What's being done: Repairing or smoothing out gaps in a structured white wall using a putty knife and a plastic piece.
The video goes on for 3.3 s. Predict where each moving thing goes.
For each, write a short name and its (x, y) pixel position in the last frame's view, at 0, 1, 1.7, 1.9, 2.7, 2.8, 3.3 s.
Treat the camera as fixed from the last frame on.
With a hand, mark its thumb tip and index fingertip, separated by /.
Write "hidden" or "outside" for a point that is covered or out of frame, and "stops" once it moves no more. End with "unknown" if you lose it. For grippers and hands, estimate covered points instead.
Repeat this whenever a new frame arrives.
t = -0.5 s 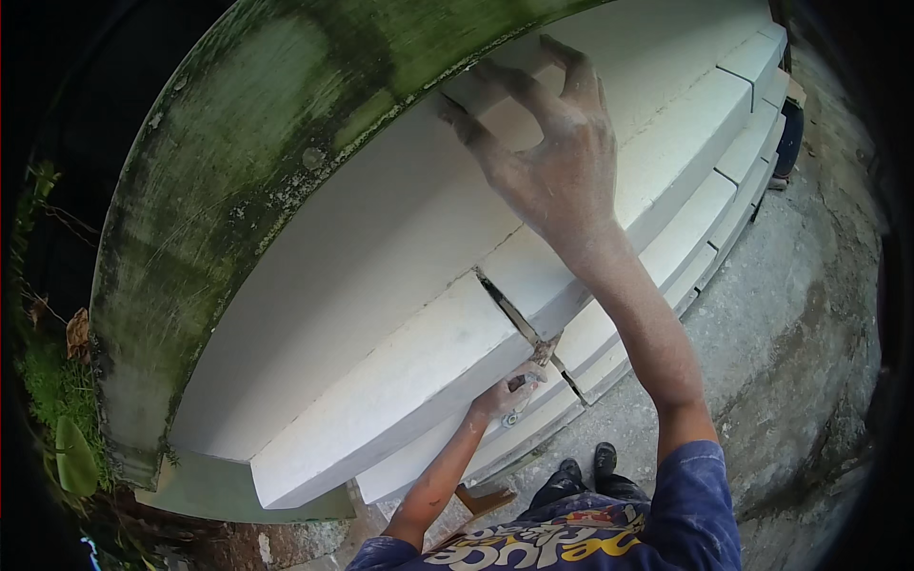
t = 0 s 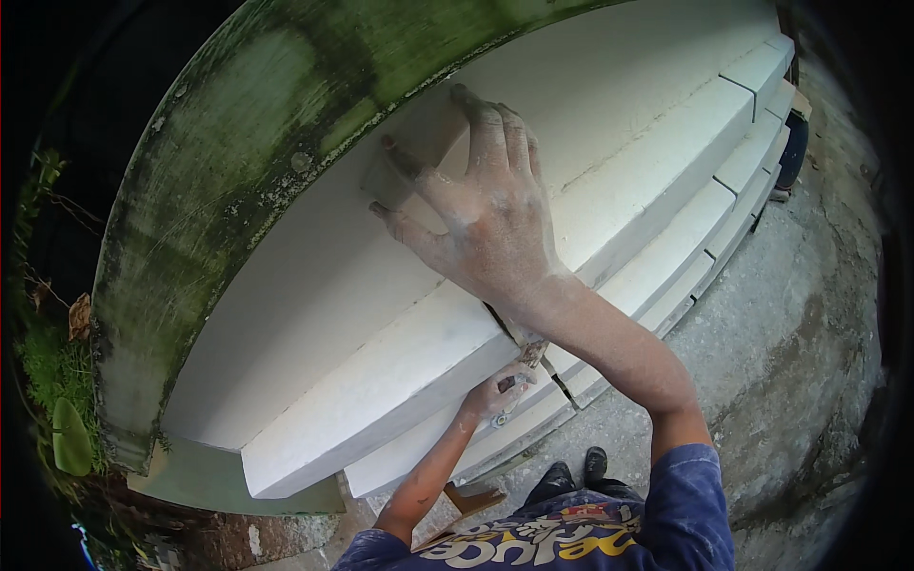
translucent plastic scraper piece: (416, 147) (475, 85) (550, 47) (391, 162) (475, 75) (409, 129) (513, 58)
right hand: (404, 181)/(424, 134) (419, 147)/(445, 95) (485, 95)/(517, 51) (388, 193)/(395, 149) (421, 137)/(438, 103) (397, 166)/(411, 132) (445, 122)/(465, 86)

